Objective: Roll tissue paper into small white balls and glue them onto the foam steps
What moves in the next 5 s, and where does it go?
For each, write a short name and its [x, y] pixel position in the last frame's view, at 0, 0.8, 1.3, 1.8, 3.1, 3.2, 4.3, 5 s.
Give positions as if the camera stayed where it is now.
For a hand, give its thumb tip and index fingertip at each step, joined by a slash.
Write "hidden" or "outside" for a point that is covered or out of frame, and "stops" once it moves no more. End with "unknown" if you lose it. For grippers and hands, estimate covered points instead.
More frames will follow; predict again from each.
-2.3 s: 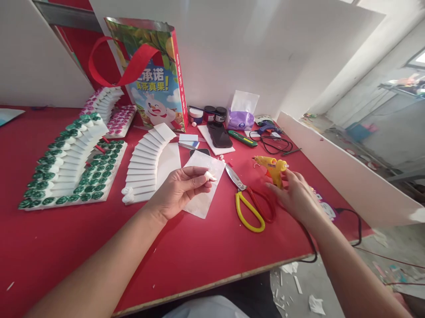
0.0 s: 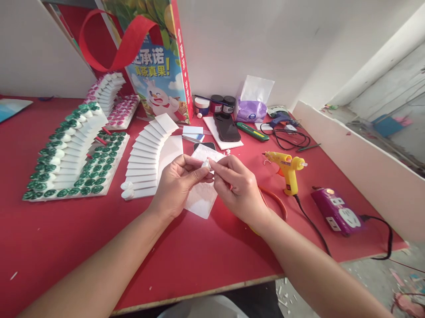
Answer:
small white tissue ball: [207, 165] [201, 161] [202, 163] [203, 162] [203, 163] [203, 163] [207, 164] [215, 169]
left hand: [213, 167]/[201, 166] [205, 160]/[194, 160] [208, 166]/[194, 164] [206, 161]/[197, 162] [206, 162]/[202, 160] [207, 163]/[201, 160] [209, 166]/[206, 161] [215, 171]/[214, 167]
right hand: [219, 175]/[202, 163] [216, 179]/[200, 157] [217, 181]/[200, 162] [218, 181]/[200, 165] [216, 179]/[201, 167] [216, 179]/[200, 168] [224, 171]/[207, 163] [222, 169]/[219, 172]

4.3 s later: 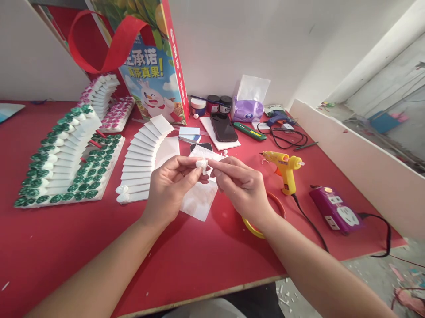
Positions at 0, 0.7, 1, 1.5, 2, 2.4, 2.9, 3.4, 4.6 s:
small white tissue ball: [202, 165] [210, 171] stops
left hand: [204, 167]/[202, 162] [211, 172]/[210, 168] [210, 172]/[210, 169] [211, 173]/[208, 169] [209, 173]/[207, 171] [210, 172]/[209, 168] [211, 173]/[209, 169] [211, 171]/[208, 169] [210, 170]/[207, 168]
right hand: [220, 172]/[202, 165] [218, 171]/[215, 174] [213, 170]/[215, 173] [216, 170]/[214, 176] [214, 167]/[215, 176] [210, 171]/[216, 171] [210, 170]/[216, 172] [214, 166]/[215, 171] [217, 159]/[217, 170]

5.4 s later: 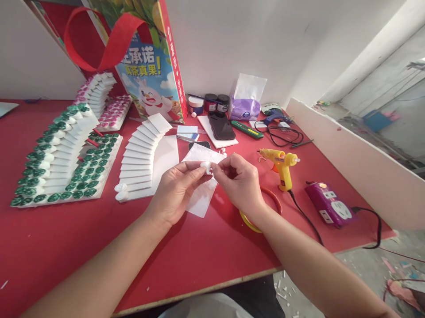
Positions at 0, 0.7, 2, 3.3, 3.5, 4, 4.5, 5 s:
left hand: [209, 166]/[207, 164] [206, 166]/[203, 164] [208, 168]/[209, 169] [202, 162]/[199, 161] [203, 163]/[197, 161] [203, 168]/[202, 162] stops
right hand: [213, 165]/[222, 175] [212, 168]/[222, 181] [212, 159]/[213, 167] [231, 149]/[204, 156] [219, 159]/[196, 161] [225, 153]/[223, 152] [236, 160]/[237, 164] [232, 146]/[237, 166]

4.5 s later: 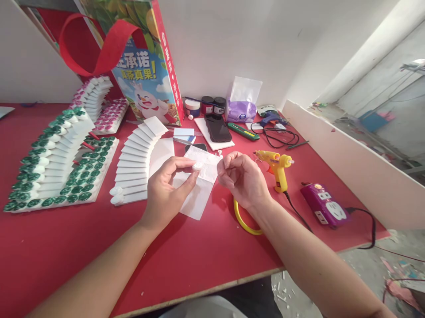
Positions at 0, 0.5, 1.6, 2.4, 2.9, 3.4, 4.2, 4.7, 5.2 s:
small white tissue ball: [197, 167] [197, 167] [196, 166] [205, 172] [203, 174] [197, 167] [201, 172] [201, 174] [192, 169]
left hand: [200, 172]/[198, 165] [200, 172]/[196, 166] [198, 171]/[194, 164] [203, 181]/[202, 174] [204, 179]/[203, 174] [200, 168]/[194, 164] [206, 178]/[207, 165] [208, 179]/[202, 173] [194, 162]/[190, 170]
right hand: [230, 163]/[231, 166] [224, 149]/[231, 168] [225, 160]/[230, 143] [207, 166]/[215, 171] [201, 172]/[212, 171] [204, 167]/[201, 163] [209, 164]/[208, 177] [212, 158]/[204, 172] [218, 151]/[223, 168]

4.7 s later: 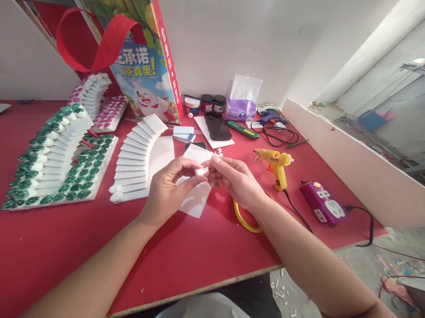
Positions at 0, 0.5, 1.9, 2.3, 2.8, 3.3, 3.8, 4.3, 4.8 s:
scissors with yellow and red handles: [237, 208] [237, 208] [252, 188] [228, 195] [227, 196] [228, 199] stops
small white tissue ball: [201, 171] [192, 167] [197, 164] [202, 169] [205, 173] [205, 173] hidden hidden hidden
left hand: [208, 176]/[202, 171] [194, 159]/[190, 168] [195, 167]/[192, 160] [201, 172]/[201, 164] [208, 175]/[207, 169] [208, 177]/[207, 173] [213, 179]/[208, 177] [214, 181]/[212, 178] [217, 183]/[214, 180]
right hand: [212, 155]/[205, 170] [219, 149]/[223, 166] [235, 201]/[246, 182] [209, 217]/[228, 189] [209, 213]/[226, 188] [212, 209]/[227, 190] [218, 207]/[228, 192] [204, 218]/[226, 188] [209, 213]/[228, 190]

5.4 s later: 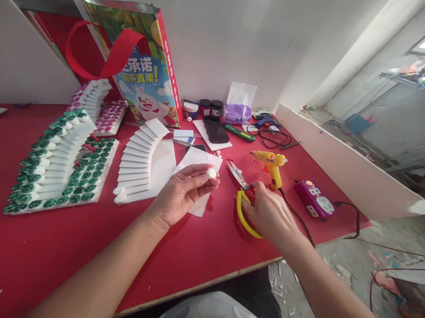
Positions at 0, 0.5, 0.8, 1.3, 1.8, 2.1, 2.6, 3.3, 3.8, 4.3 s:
scissors with yellow and red handles: [243, 189] [230, 198] stops
small white tissue ball: [211, 174] [208, 175] [214, 181] [214, 183] [211, 186] [208, 173] [200, 165] [205, 171] [204, 170] [201, 170]
left hand: [211, 176]/[210, 167] [209, 174]/[212, 171] [218, 184]/[218, 172] [217, 186]/[221, 175] [214, 187]/[220, 186] [212, 177]/[215, 164] [202, 169]/[204, 159] [202, 172]/[213, 163] [206, 174]/[208, 164] [205, 169]/[204, 165]
right hand: [247, 198]/[251, 194] [218, 189]/[221, 173] [214, 191]/[217, 165] [222, 187]/[220, 181] [216, 189]/[209, 188] [206, 172]/[209, 174] [202, 164]/[207, 166] [203, 170]/[210, 173] [206, 165]/[210, 171] [212, 157]/[210, 167]

